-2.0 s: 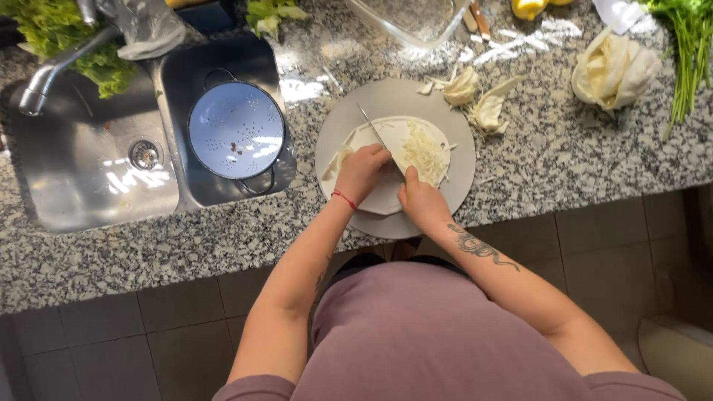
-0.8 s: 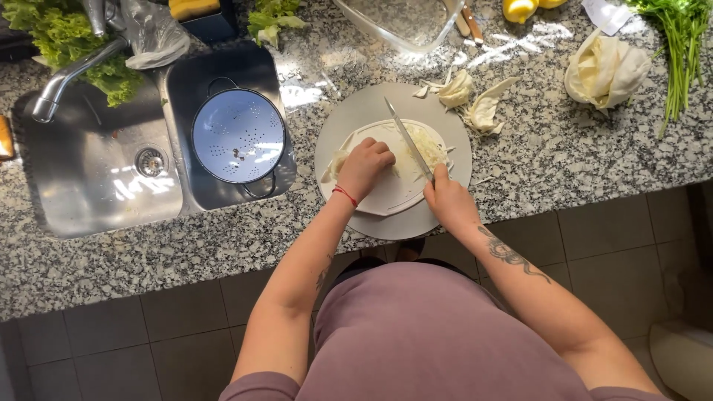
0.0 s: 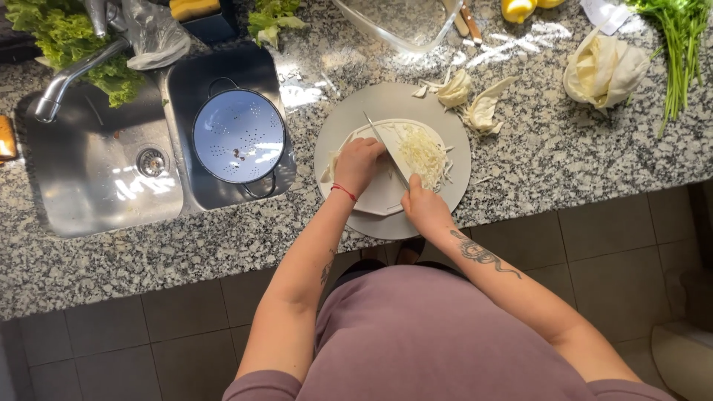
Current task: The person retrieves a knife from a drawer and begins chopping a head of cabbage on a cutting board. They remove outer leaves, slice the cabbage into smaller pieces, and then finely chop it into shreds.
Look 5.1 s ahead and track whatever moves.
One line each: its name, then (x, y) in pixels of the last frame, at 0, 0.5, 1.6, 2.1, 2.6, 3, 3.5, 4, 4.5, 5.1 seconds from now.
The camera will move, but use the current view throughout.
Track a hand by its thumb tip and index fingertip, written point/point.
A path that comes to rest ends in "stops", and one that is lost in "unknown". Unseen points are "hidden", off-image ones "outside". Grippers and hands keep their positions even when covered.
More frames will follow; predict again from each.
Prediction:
chef's knife with black handle: (392, 154) (387, 150) (412, 161) (413, 163) (415, 159) (411, 168) (398, 151) (408, 165) (405, 159) (396, 144)
piece of white cabbage leaves: (382, 159) (381, 160) (378, 161) (382, 169) (395, 172) (401, 174) (397, 166) stops
left hand: (377, 154)/(383, 155) (380, 155)/(381, 156) (365, 170)/(368, 164) (351, 177)/(382, 162) (393, 182)/(395, 171) (398, 178)/(395, 164) stops
right hand: (407, 194)/(413, 191) (400, 189)/(407, 184) (432, 198)/(439, 196) (431, 200)/(439, 197) (431, 199)/(438, 197) (431, 209)/(437, 198) (413, 185)/(419, 179) (425, 204)/(430, 200) (423, 198)/(429, 195) (411, 180)/(419, 178)

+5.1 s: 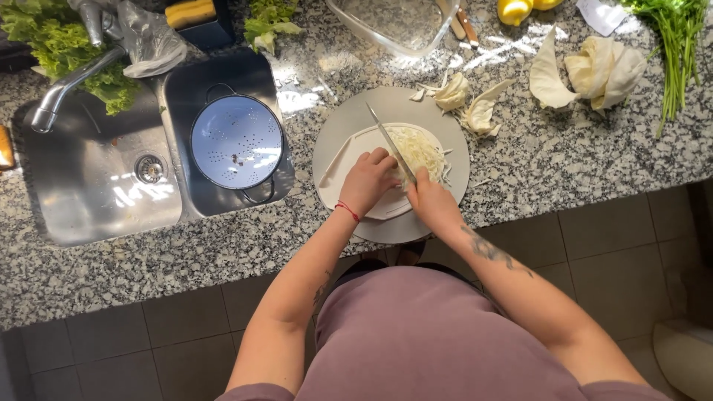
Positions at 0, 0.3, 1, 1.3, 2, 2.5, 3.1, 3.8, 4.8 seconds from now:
chef's knife with black handle: (396, 150) (402, 168) (397, 169) (388, 153) (399, 173) (395, 162) (386, 155) (386, 158) (394, 163)
right hand: (410, 186)/(418, 183) (419, 207)/(424, 203) (415, 207)/(421, 206) (402, 191)/(410, 190) (419, 212)/(423, 209) (410, 200)/(417, 200) (400, 189)/(406, 188) (400, 194)/(405, 194) (408, 202)/(413, 203)

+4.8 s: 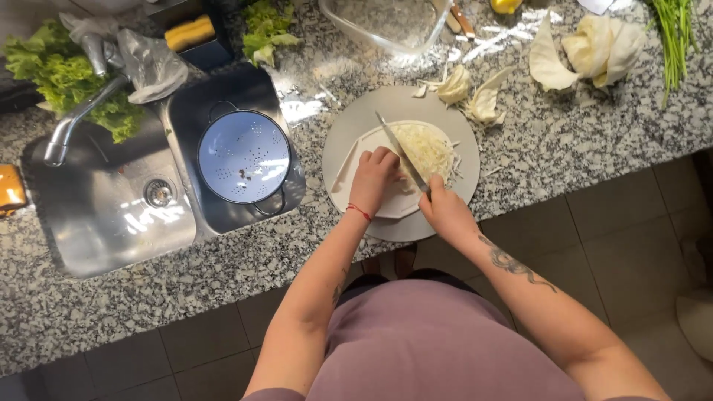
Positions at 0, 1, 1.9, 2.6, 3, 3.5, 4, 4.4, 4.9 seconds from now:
chef's knife with black handle: (407, 159) (407, 172) (405, 172) (406, 178) (405, 172) (401, 168) (387, 151) (397, 158) (398, 168)
right hand: (425, 197)/(430, 197) (425, 210)/(432, 208) (423, 210)/(429, 209) (424, 212)/(429, 209) (422, 202)/(430, 185) (418, 204)/(424, 205) (406, 188)/(411, 187) (416, 191)/(420, 188) (417, 203)/(421, 203)

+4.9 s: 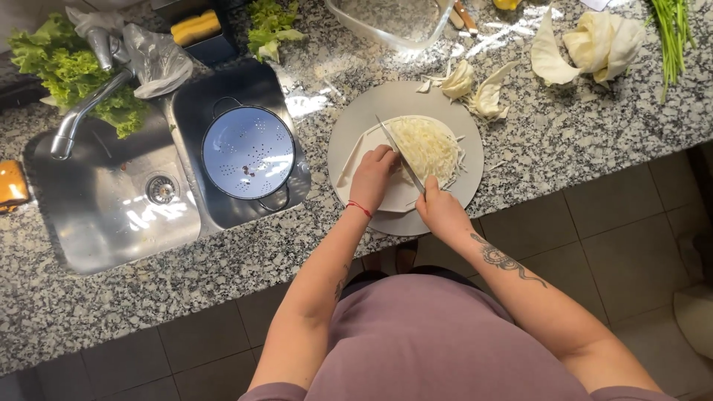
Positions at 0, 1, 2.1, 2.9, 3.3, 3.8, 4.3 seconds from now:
chef's knife with black handle: (404, 162) (401, 161) (394, 150) (390, 146) (396, 157) (388, 143) (397, 157)
right hand: (423, 196)/(428, 196) (417, 195)/(421, 196) (411, 185)/(418, 183) (407, 182)/(415, 178) (413, 192)/(417, 193) (403, 179)/(409, 176) (413, 191)/(417, 192)

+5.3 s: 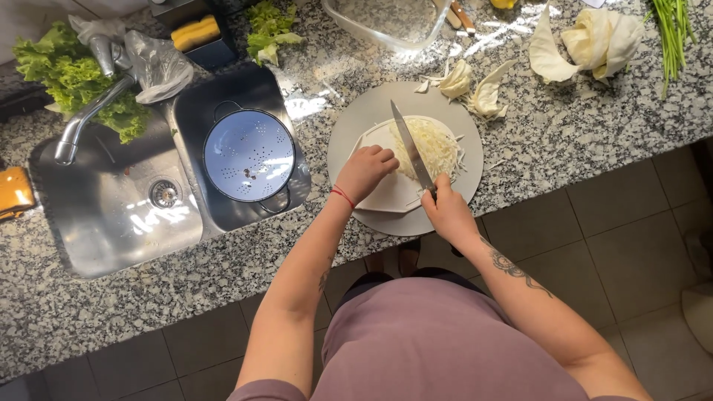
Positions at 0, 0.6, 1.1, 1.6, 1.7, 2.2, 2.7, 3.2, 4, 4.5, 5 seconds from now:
chef's knife with black handle: (414, 154) (395, 167) (384, 154) (386, 159) (383, 156) (395, 160) (392, 167) (384, 162) (384, 164) (390, 164) (414, 186)
left hand: (387, 173)/(388, 168) (388, 173)/(383, 172) (387, 171)/(385, 172) (383, 170)/(385, 172) (382, 170)/(385, 171) (377, 183)/(379, 183) (384, 170)/(384, 170) (386, 175)/(384, 171) (380, 174)/(379, 175) (391, 187)/(378, 170) (416, 178)/(426, 175)
right hand: (429, 193)/(434, 194) (415, 202)/(420, 201) (401, 188)/(408, 186) (406, 194)/(411, 194) (402, 191)/(407, 190) (414, 194)/(419, 195) (413, 202)/(419, 203) (404, 195)/(410, 187) (403, 200)/(412, 189) (424, 199)/(430, 184) (445, 215)/(458, 200)

